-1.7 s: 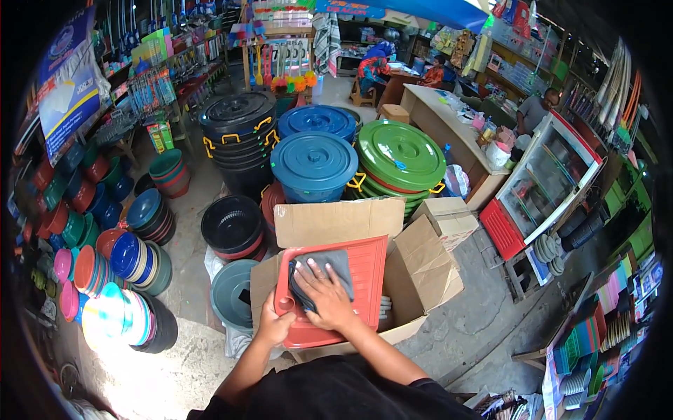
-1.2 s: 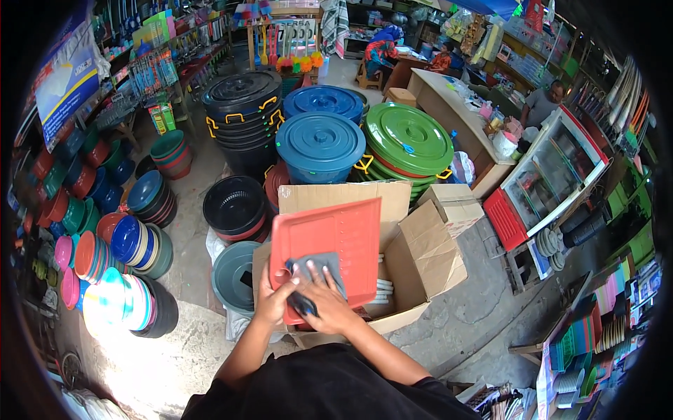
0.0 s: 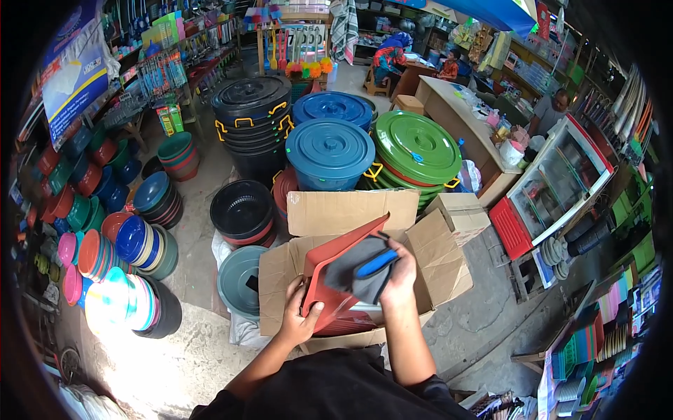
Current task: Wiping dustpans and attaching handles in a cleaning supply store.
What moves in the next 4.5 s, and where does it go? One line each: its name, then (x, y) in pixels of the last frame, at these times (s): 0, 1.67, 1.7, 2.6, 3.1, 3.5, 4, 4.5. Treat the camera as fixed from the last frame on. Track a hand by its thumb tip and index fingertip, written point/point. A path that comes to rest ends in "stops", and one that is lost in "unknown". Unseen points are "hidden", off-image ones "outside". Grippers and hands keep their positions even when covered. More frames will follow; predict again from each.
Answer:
red plastic dustpan: (331, 275) (317, 304) (318, 306) (305, 265) (315, 275) (318, 278) (302, 280) (315, 298)
gray and blue wiping cloth: (361, 269) (351, 285) (359, 282) (307, 298) (336, 313) (375, 292) (381, 287) (340, 269)
left hand: (323, 305)/(310, 282) (291, 310)/(292, 318) (289, 310)/(291, 318) (273, 286)/(291, 281) (266, 277)/(285, 273) (270, 281)/(291, 279) (255, 284)/(272, 278) (287, 300)/(301, 298)
right hand: (390, 240)/(373, 234) (342, 314)/(338, 284) (350, 303)/(349, 276) (302, 337)/(290, 303) (332, 350)/(319, 325) (361, 305)/(374, 282) (389, 275)/(382, 280) (323, 286)/(335, 256)

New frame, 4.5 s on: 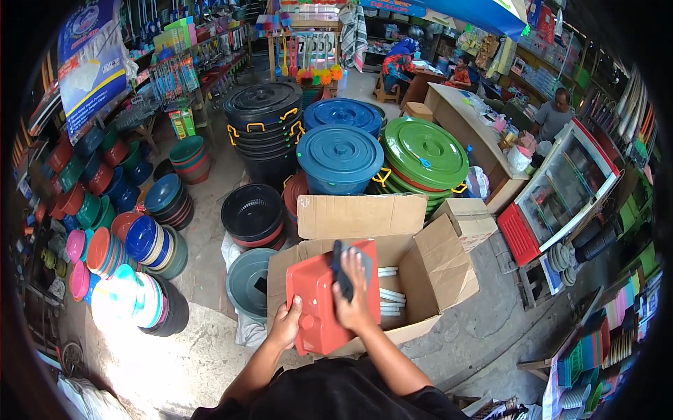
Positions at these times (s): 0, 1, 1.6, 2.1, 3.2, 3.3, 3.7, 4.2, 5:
red plastic dustpan: (324, 297) (341, 313) (346, 327) (338, 325) (310, 353) (310, 352) (309, 350) (308, 332) (292, 265)
gray and blue wiping cloth: (349, 269) (382, 320) (383, 342) (375, 341) (373, 318) (373, 320) (373, 323) (392, 310) (420, 301)
white dustpan handle: hidden hidden (365, 301) (365, 301) (347, 310) (347, 310) (351, 314) (367, 297) (375, 289)
left hand: (296, 297)/(310, 296) (343, 344)/(329, 337) (328, 341)/(306, 330) (331, 345)/(316, 338) (311, 360)/(294, 362) (311, 360)/(294, 361) (311, 358)/(292, 360) (303, 353)/(285, 343) (299, 285)/(279, 273)
right hand: (332, 285)/(345, 255) (392, 307)/(378, 311) (373, 338)/(370, 338) (377, 336)/(379, 341) (375, 322)/(375, 313) (376, 322)/(376, 314) (377, 326)/(376, 317) (397, 310)/(388, 302) (422, 303)/(418, 288)

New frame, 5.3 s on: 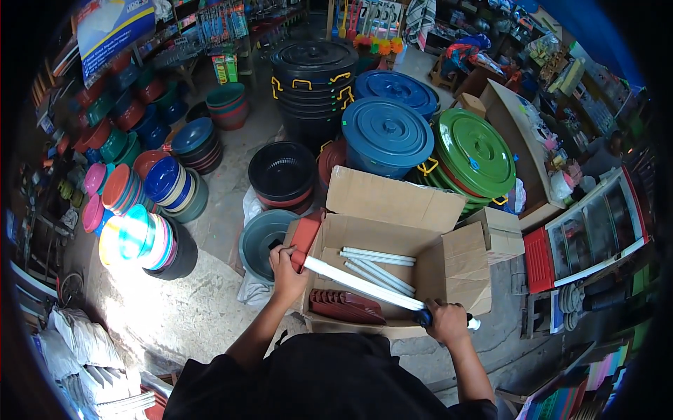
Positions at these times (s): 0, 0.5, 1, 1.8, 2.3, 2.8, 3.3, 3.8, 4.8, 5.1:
red plastic dustpan: (304, 237) (298, 244) (299, 243) (317, 245) (330, 253) (330, 240) (295, 231) (297, 243) (266, 268) (247, 322)
gray and blue wiping cloth: (425, 316) (419, 323) (418, 326) (341, 292) (348, 292) (361, 286) (439, 292) (486, 292) (464, 256) (424, 236)
white dustpan handle: (387, 295) (384, 301) (384, 305) (394, 308) (406, 318) (408, 308) (385, 279) (400, 277) (365, 270) (337, 286)
left hand: (307, 265)/(292, 249) (302, 272)/(288, 257) (301, 273)/(286, 255) (316, 281)/(303, 265) (328, 286)/(316, 270) (329, 274)/(314, 260) (299, 252)/(282, 243) (294, 257)/(277, 241) (277, 288)/(259, 285) (266, 337)/(253, 341)
right hand: (429, 320)/(431, 306) (421, 325)/(421, 308) (420, 327)/(420, 308) (344, 313)/(353, 282) (354, 304)/(359, 291) (362, 302)/(370, 285) (445, 299)/(449, 289) (497, 287)/(494, 282) (463, 252)/(469, 243) (422, 229)/(421, 222)

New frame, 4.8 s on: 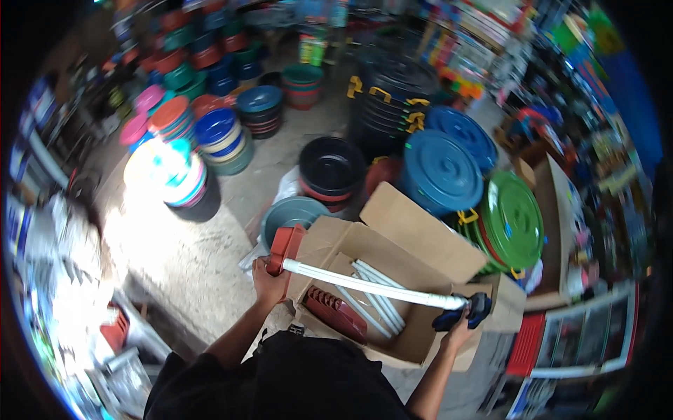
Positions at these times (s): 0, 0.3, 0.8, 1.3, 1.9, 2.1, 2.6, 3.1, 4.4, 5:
red plastic dustpan: (284, 248) (249, 279) (213, 360) (178, 344) (139, 293) (127, 290) (122, 293) (124, 299) (105, 339) (113, 337)
gray and blue wiping cloth: (466, 312) (439, 278) (298, 263) (221, 219) (160, 159) (130, 149) (87, 159) (41, 220) (51, 331) (62, 338)
white dustpan handle: (373, 288) (341, 290) (247, 322) (184, 298) (134, 222) (109, 209) (80, 212) (55, 246) (53, 312) (64, 317)
left hand: (286, 270)/(270, 261) (254, 310)/(240, 308) (210, 384)/(203, 391) (156, 353)/(149, 361) (110, 275)/(106, 283) (93, 264)/(88, 272) (89, 267)/(86, 279) (78, 273)/(84, 284) (65, 310)/(59, 322) (72, 315)/(66, 328)
right hand: (466, 308)/(475, 302) (439, 272)/(441, 265) (290, 249)/(293, 239) (211, 224)/(218, 216) (155, 159)/(159, 151) (125, 147)/(129, 141) (83, 162)/(84, 155) (37, 217)/(39, 218) (52, 325)/(50, 335) (64, 330)/(61, 343)

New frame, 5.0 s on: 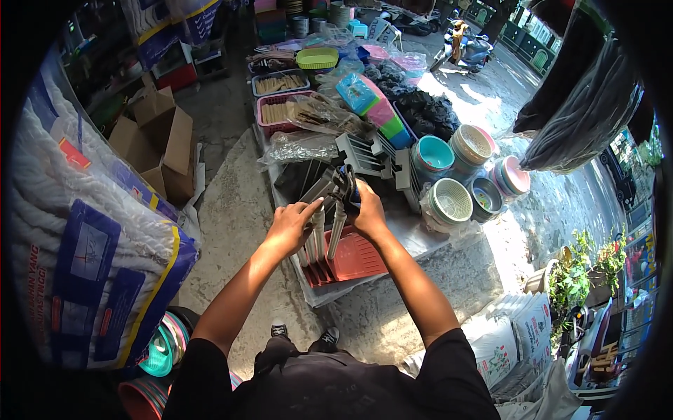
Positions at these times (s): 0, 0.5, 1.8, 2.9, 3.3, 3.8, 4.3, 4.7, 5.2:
gray and blue wiping cloth: (348, 189) (349, 197) (327, 281) (257, 263) (245, 212) (238, 167) (227, 131) (229, 107) (184, 117)
white dustpan handle: (336, 230) (335, 232) (323, 234) hidden hidden hidden hidden hidden hidden
left hand: (309, 228)/(321, 200) (310, 228)/(323, 199) (277, 287)/(262, 265) (135, 288)/(132, 279) (150, 227)/(149, 223) (157, 235)/(156, 241) (165, 183)/(166, 189) (153, 158)/(152, 162) (168, 150)/(168, 157)
right hand: (344, 205)/(349, 177) (347, 210)/(347, 189) (322, 285)/(322, 265) (256, 260)/(257, 254) (269, 270)/(274, 271) (236, 165)/(239, 162) (224, 130)/(230, 128) (225, 110)/(230, 109) (183, 115)/(184, 119)

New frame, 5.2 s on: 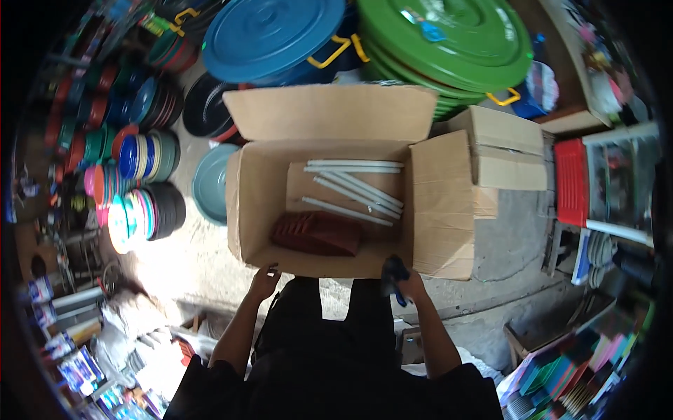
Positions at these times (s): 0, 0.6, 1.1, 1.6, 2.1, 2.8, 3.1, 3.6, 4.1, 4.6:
gray and blue wiping cloth: (394, 278) (338, 236) (331, 244) (315, 229) (296, 273) (404, 181) (321, 201) (261, 249) (312, 251) (256, 290)
red plastic dustpan: (336, 233) (332, 233) (340, 233) (320, 217) (290, 228) (299, 233) (298, 245) (298, 232) (239, 223) (254, 208)
left hand: (280, 273)/(276, 265) (296, 271)/(296, 262) (303, 273)/(303, 264) (304, 262)/(300, 250) (256, 242)/(262, 232) (228, 252)/(239, 232) (243, 270)/(255, 253) (214, 256)/(232, 244) (180, 265)/(191, 242) (198, 255)/(212, 237)
right hand: (396, 281)/(397, 273) (335, 243)/(341, 236) (334, 247)/(334, 242) (313, 228)/(312, 219) (299, 287)/(285, 269) (397, 198)/(418, 182) (286, 211)/(312, 179) (268, 289)/(244, 255) (311, 278)/(301, 243) (254, 314)/(245, 289)

